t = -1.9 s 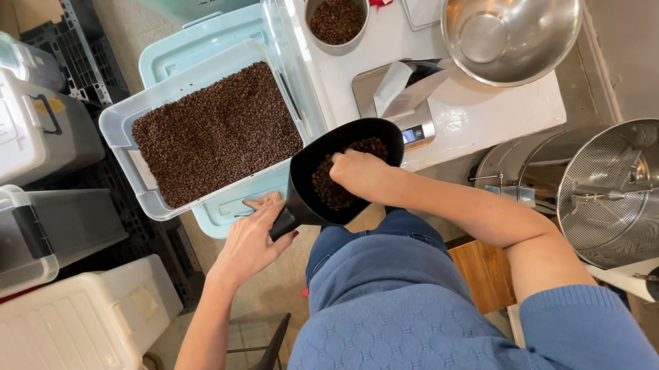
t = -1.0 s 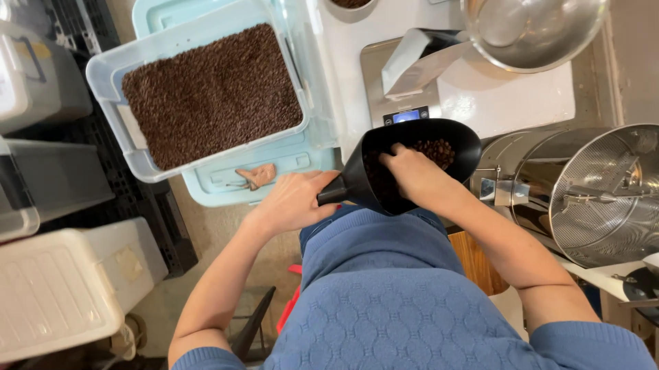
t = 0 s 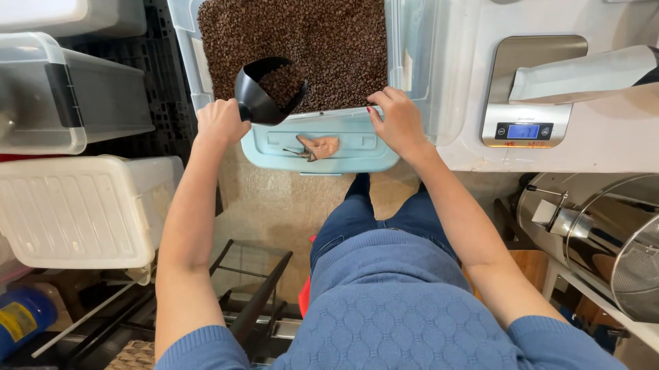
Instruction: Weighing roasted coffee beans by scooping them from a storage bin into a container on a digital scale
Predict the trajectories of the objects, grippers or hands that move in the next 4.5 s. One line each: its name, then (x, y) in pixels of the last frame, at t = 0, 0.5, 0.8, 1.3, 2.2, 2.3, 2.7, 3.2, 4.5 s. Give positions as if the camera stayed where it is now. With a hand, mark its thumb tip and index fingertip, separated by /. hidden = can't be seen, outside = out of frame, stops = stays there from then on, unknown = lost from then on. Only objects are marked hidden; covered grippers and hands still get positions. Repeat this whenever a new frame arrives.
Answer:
black plastic funnel scoop: (268, 90) (248, 97) (261, 94) (343, 77) (450, 115) (462, 121) (494, 147) (559, 157) (606, 160)
white coffee pouch: (582, 76) (582, 76) (582, 76) (582, 76) (608, 79) (616, 82) outside stops
left hand: (248, 124)/(232, 115) (229, 126)/(215, 119) (242, 144)/(229, 127) (303, 149)/(293, 121) (380, 177)/(379, 140) (380, 181)/(385, 143) (407, 197)/(414, 154) (459, 189)/(470, 152) (490, 178)/(492, 156)
right hand: (370, 110)/(370, 103) (369, 116)/(368, 111) (372, 125)/(367, 117) outside (636, 83)/(649, 75) (647, 73)/(658, 72) (488, 145)/(478, 138) (559, 152)/(552, 157) outside/(642, 66)

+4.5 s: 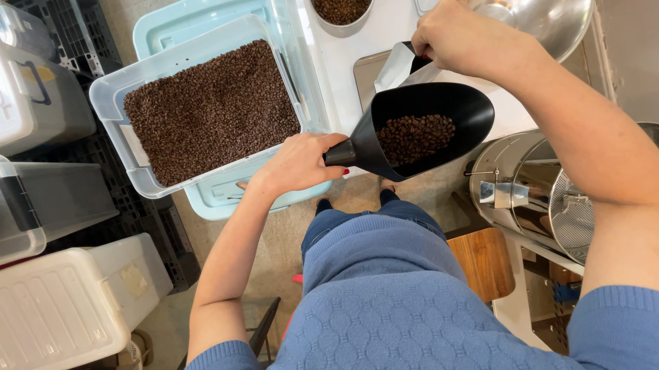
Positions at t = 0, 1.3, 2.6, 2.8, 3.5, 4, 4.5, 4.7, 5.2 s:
black plastic funnel scoop: (417, 132) (462, 187) (425, 127) (425, 132) (489, 207) (482, 197) (454, 198) (442, 189) (429, 180)
left hand: (340, 170)/(341, 153) (389, 213)/(395, 184) (351, 170)/(357, 147) (352, 175)/(359, 151) (408, 224)/(416, 198) (401, 219)/(408, 191) (390, 218)/(397, 190) (379, 217)/(382, 191) (370, 220)/(370, 191)
right hand: (440, 49)/(429, 57) (454, 192)/(438, 189) (437, 50)/(418, 56) (440, 58)/(424, 66) (479, 216)/(465, 210) (477, 201)/(461, 202) (448, 169)/(451, 163) (433, 94)/(434, 62) (457, 41)/(451, 54)

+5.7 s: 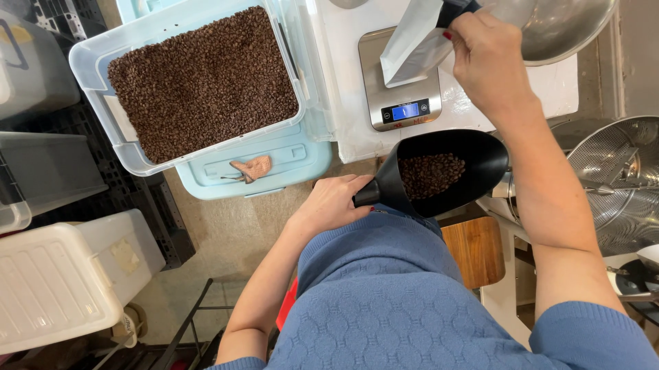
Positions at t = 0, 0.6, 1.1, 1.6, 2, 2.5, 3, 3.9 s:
black plastic funnel scoop: (435, 173) (438, 172) (476, 193) (449, 140) (438, 121) (436, 122) (351, 171) (224, 87)
white coffee pouch: (417, 43) (413, 57) stops
left hand: (369, 208)/(371, 180) (372, 206)/(377, 177) (395, 214)/(403, 185) (373, 182)/(379, 149) (362, 164)/(370, 136) (358, 165)/(365, 142) (287, 213)/(293, 180) (219, 131)/(212, 124)
right hand: (464, 33)/(451, 35) (434, 159)/(429, 158) (452, 197)/(439, 196) (447, 143)/(439, 143) (446, 32)/(433, 37) (451, 28)/(437, 23) (479, 143)/(482, 123) (431, 91)/(447, 49)

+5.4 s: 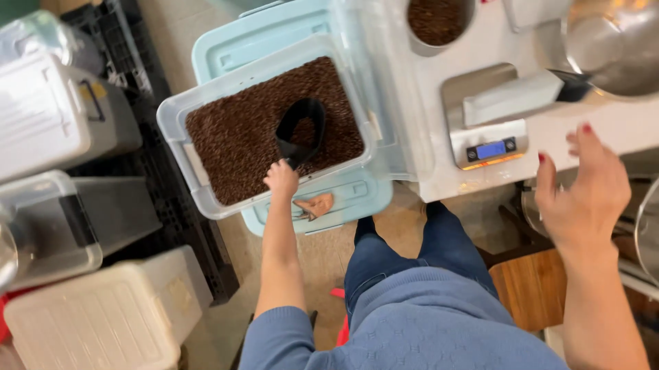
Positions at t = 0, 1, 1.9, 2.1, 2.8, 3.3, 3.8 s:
black plastic funnel scoop: (300, 134) (248, 179) (96, 229) (73, 229) (82, 259) (121, 272) (147, 263)
left hand: (293, 169)/(283, 162) (289, 217)/(276, 212) (24, 294)/(63, 284) outside/(42, 276) (165, 307)/(169, 305) (174, 313)/(187, 311) (108, 300)/(102, 298)
right hand: (547, 152)/(581, 127) (272, 215)/(276, 217) (132, 256)/(137, 255) (109, 252)/(115, 252) (114, 273)/(120, 270) (154, 287)/(158, 286) (180, 282)/(184, 281)

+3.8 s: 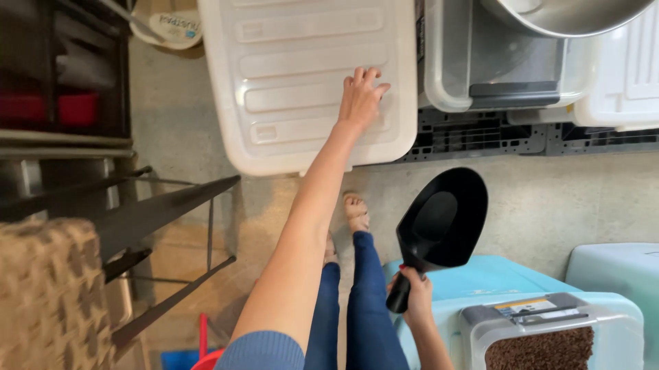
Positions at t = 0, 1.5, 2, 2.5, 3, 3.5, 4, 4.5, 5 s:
black plastic funnel scoop: (441, 224) (408, 235) (352, 113) (348, 121) (357, 124) (360, 139) (441, 272) outside outside
white ribbed storage bin lid: (312, 77) (325, 96) (337, 75) (326, 74) (341, 58) (326, 31) (310, 35) (321, 44) (321, 44)
left hand: (376, 99)/(383, 94) (281, 162)/(276, 131) (243, 115)/(272, 73) (238, 115)/(258, 84) (238, 117)/(253, 73) (245, 127)/(267, 73) (278, 167)/(302, 139) (311, 195)/(323, 181) outside
right hand: (404, 270)/(402, 272) (383, 277)/(384, 279) (360, 141)/(380, 118) (349, 132)/(357, 124) (369, 129)/(377, 120) (391, 156)/(387, 140) (470, 330)/(465, 302) outside outside

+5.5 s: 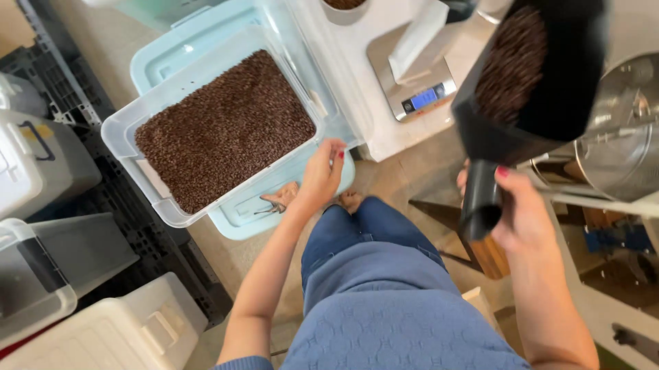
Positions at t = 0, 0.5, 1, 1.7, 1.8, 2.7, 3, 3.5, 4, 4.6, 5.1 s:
black plastic funnel scoop: (525, 87) outside outside outside outside outside outside outside outside outside outside
white coffee pouch: (424, 39) (424, 39) (438, 35) (463, 33) (465, 30) (466, 32) (466, 27) (459, 22) (467, 20) (467, 20) (462, 24)
left hand: (339, 156)/(344, 149) (427, 25)/(405, 53) (447, 23)/(438, 36) (463, 22)/(452, 36) (463, 22)/(452, 34) (455, 26)/(444, 40) (450, 23)/(439, 38) (439, 26)/(429, 41) (446, 25)/(427, 53) (442, 16)/(425, 50) (441, 25)/(433, 39)
right hand: (497, 175)/(469, 168) outside/(542, 14) outside outside outside outside outside outside/(626, 3) outside outside/(618, 3) outside

